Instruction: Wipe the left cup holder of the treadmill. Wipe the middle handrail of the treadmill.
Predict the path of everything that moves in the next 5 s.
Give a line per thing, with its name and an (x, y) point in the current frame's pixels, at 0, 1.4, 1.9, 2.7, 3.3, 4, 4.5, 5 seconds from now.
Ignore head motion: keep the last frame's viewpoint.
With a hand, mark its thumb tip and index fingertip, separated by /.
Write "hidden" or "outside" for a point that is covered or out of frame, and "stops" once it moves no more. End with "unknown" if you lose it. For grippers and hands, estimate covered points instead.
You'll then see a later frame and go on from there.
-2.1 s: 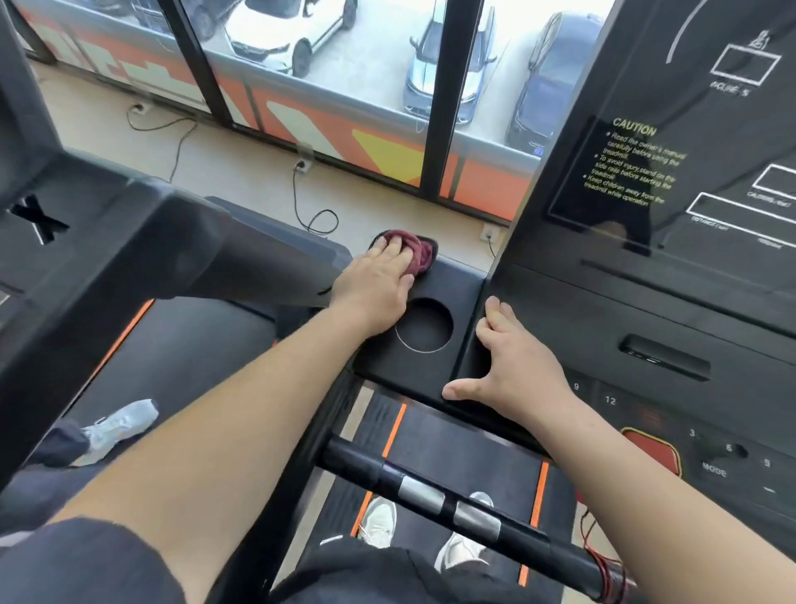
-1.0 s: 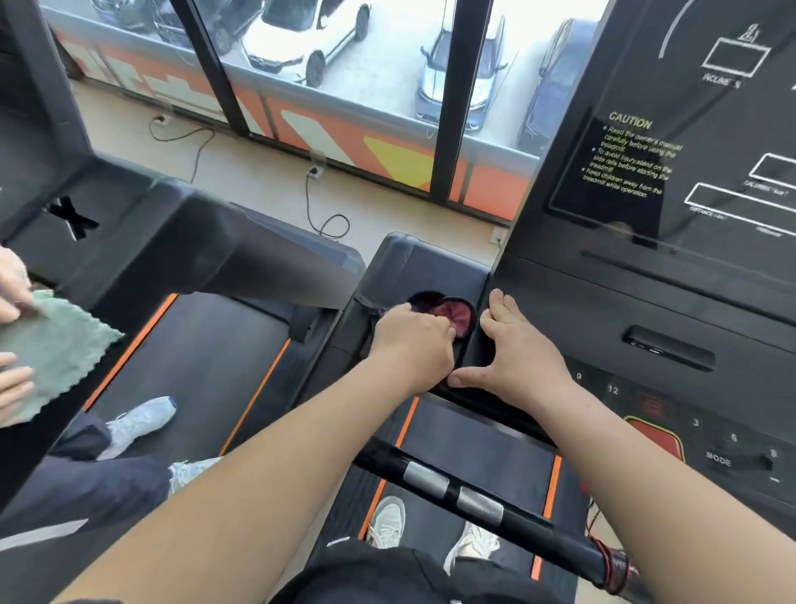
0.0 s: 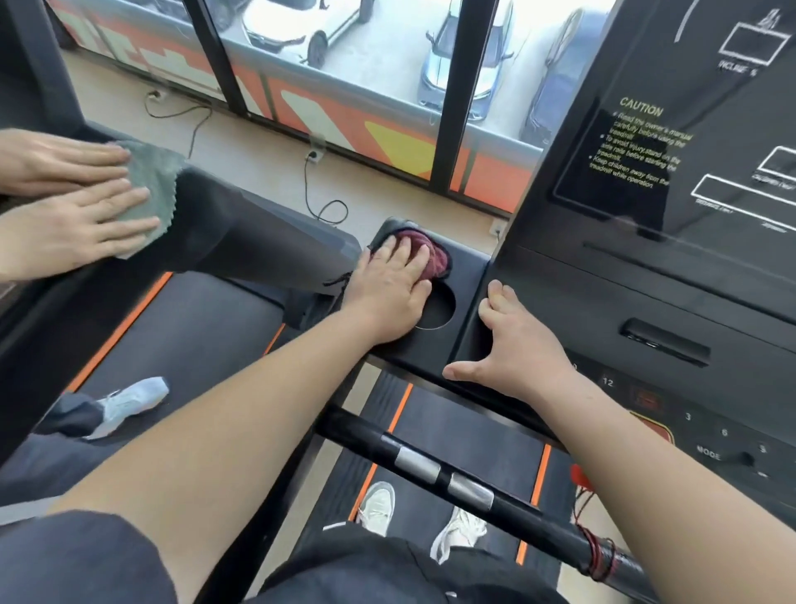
maroon cleaning cloth: (420, 253) (417, 289) (404, 418) (426, 442) (422, 443) (495, 492) (434, 493) (418, 465)
left hand: (425, 281)/(423, 246) (417, 267)/(418, 285) (394, 414)/(385, 434) (421, 453)/(423, 442) (426, 467)/(427, 455) (457, 515)/(481, 484) (420, 474)/(421, 450) (401, 456)/(388, 435)
right hand: (441, 370)/(484, 289) (444, 367)/(476, 308) (480, 523)/(504, 480) (503, 532)/(526, 512) (501, 526)/(525, 512) (504, 525)/(527, 512) (500, 526)/(526, 508) (499, 523)/(523, 503)

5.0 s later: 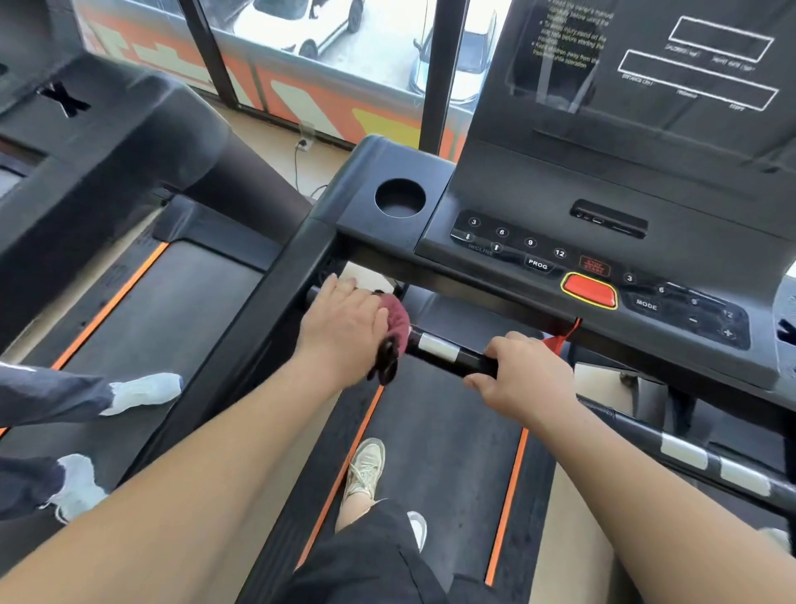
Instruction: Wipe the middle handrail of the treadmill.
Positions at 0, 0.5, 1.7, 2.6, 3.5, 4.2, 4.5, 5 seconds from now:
maroon cleaning cloth: (392, 329) (389, 354) (422, 321) (428, 327) (425, 343) (397, 343) (520, 397) (520, 390)
left hand: (375, 310)/(366, 311) (390, 321)/(381, 323) (425, 328)/(417, 337) (402, 322)/(399, 322) (432, 379)/(424, 336) (390, 314)/(391, 313) (513, 381)/(497, 374) (505, 394)/(502, 364)
right hand: (464, 368)/(486, 356) (463, 370)/(486, 358) (466, 371)/(488, 360) (464, 371)/(485, 360) (463, 370)/(487, 356) (544, 415)/(558, 395) (544, 410)/(561, 393) (544, 405)/(563, 393)

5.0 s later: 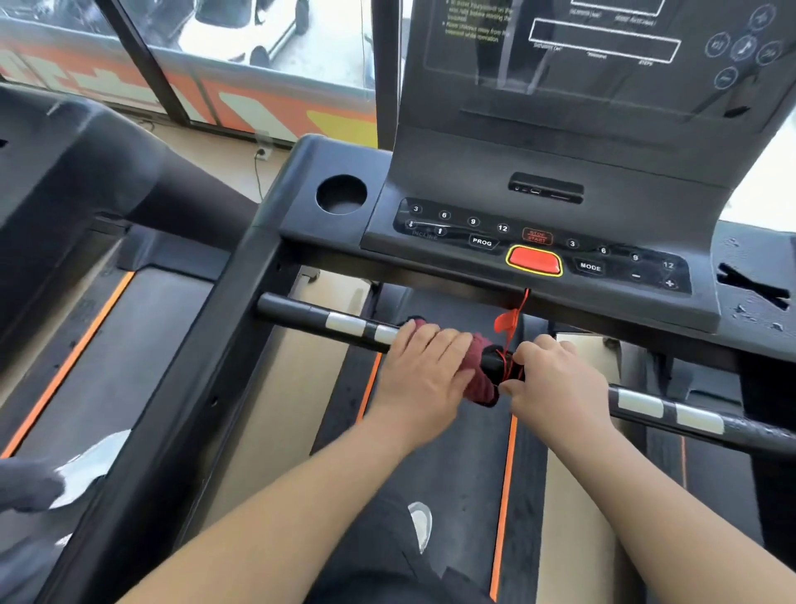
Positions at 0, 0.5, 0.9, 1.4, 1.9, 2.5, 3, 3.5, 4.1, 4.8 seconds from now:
maroon cleaning cloth: (478, 367) (388, 353) (404, 350) (438, 360) (479, 376) (499, 372) (501, 369) (502, 358) (409, 436) (439, 329)
left hand: (463, 373)/(459, 344) (385, 338)/(378, 322) (392, 316)/(388, 323) (440, 316)/(412, 333) (479, 326)/(464, 345) (490, 330)/(480, 340) (489, 332)/(478, 341) (488, 327)/(477, 337) (393, 433)/(409, 444) (421, 318)/(412, 323)
right hand: (502, 378)/(519, 364) (516, 375)/(516, 370) (506, 379)/(512, 364) (523, 397)/(525, 342) (547, 388)/(558, 370) (546, 387)/(559, 371) stops

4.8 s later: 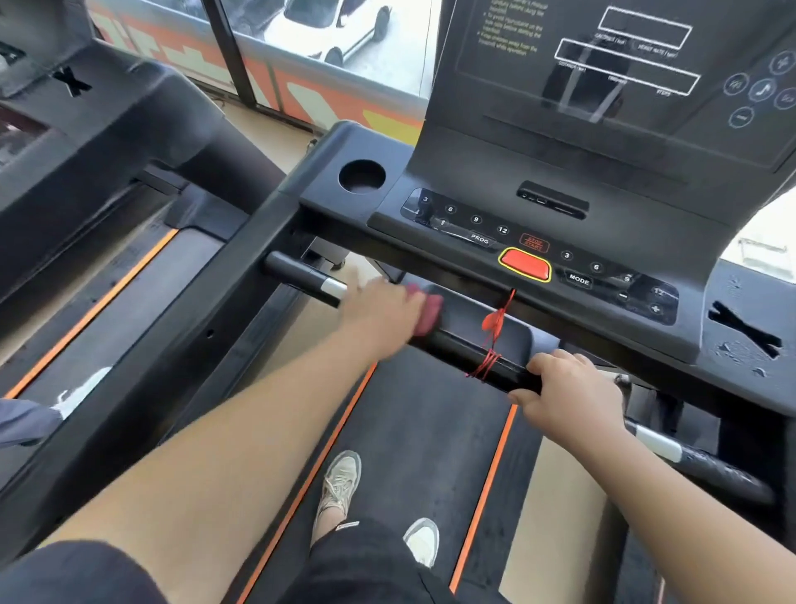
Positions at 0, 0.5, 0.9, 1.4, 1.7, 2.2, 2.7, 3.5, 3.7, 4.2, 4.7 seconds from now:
maroon cleaning cloth: (423, 313) (422, 317) (438, 328) (431, 347) (571, 393) (521, 381) (498, 361) (490, 362) (496, 372) (565, 386) (595, 397)
left hand: (407, 298)/(400, 303) (404, 307)/(391, 311) (420, 324)/(409, 318) (427, 378)/(417, 353) (590, 465)/(615, 413) (468, 399)/(484, 392) (443, 391)/(465, 381) (447, 397)/(457, 384) (464, 416)/(475, 403) (453, 421)/(463, 407) (476, 420)/(488, 407)
right hand: (511, 382)/(531, 374) (510, 380)/(529, 369) (511, 383)/(531, 373) (542, 388)/(544, 370) (571, 398)/(558, 401) (529, 390)/(521, 409) (499, 371)/(513, 367) (494, 374)/(505, 374) (502, 332)/(477, 347) (590, 381)/(586, 373) (627, 395)/(620, 395)

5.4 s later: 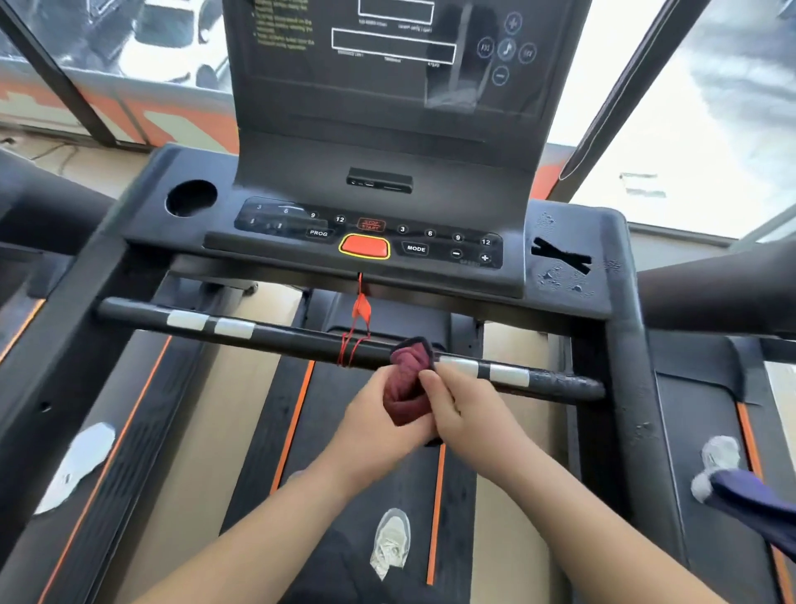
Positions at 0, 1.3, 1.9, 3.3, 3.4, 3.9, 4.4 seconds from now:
maroon cleaning cloth: (408, 380) (522, 386) (562, 406) (551, 414) (578, 413) (571, 423) (553, 402)
left hand: (440, 411)/(426, 382) (527, 370)/(510, 365) (553, 402)/(541, 375) (579, 360)/(564, 375) (577, 381)/(560, 371) (588, 370)/(572, 373) (542, 353)/(529, 367)
right hand: (424, 376)/(436, 405) (597, 408)/(646, 407) (605, 404)/(646, 413) (603, 397)/(649, 413) (603, 398)/(648, 412) (603, 390)/(650, 414) (602, 408)/(654, 412)

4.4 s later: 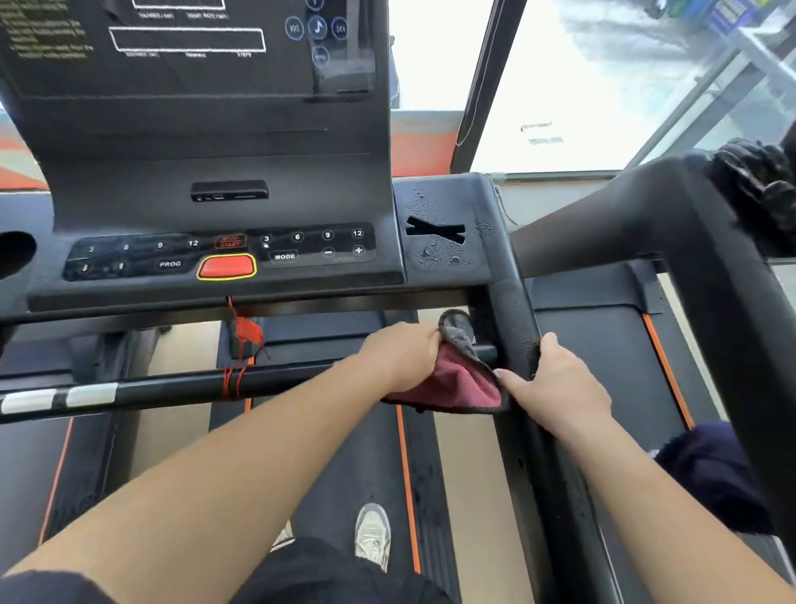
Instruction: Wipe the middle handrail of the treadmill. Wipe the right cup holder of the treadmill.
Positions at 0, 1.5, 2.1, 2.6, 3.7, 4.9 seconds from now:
maroon cleaning cloth: (454, 376) (332, 393) (354, 369) (365, 371) (365, 373) (442, 249)
left hand: (433, 332)/(427, 347) (230, 441)/(241, 412) (246, 432)/(257, 403) (245, 418)/(261, 404) (342, 348)/(354, 327) (390, 282)/(384, 276)
right hand: (495, 371)/(541, 361) (320, 349)/(337, 363) (367, 351)/(368, 349) (372, 343)/(382, 345) (376, 380)/(389, 352) (425, 279)/(437, 258)

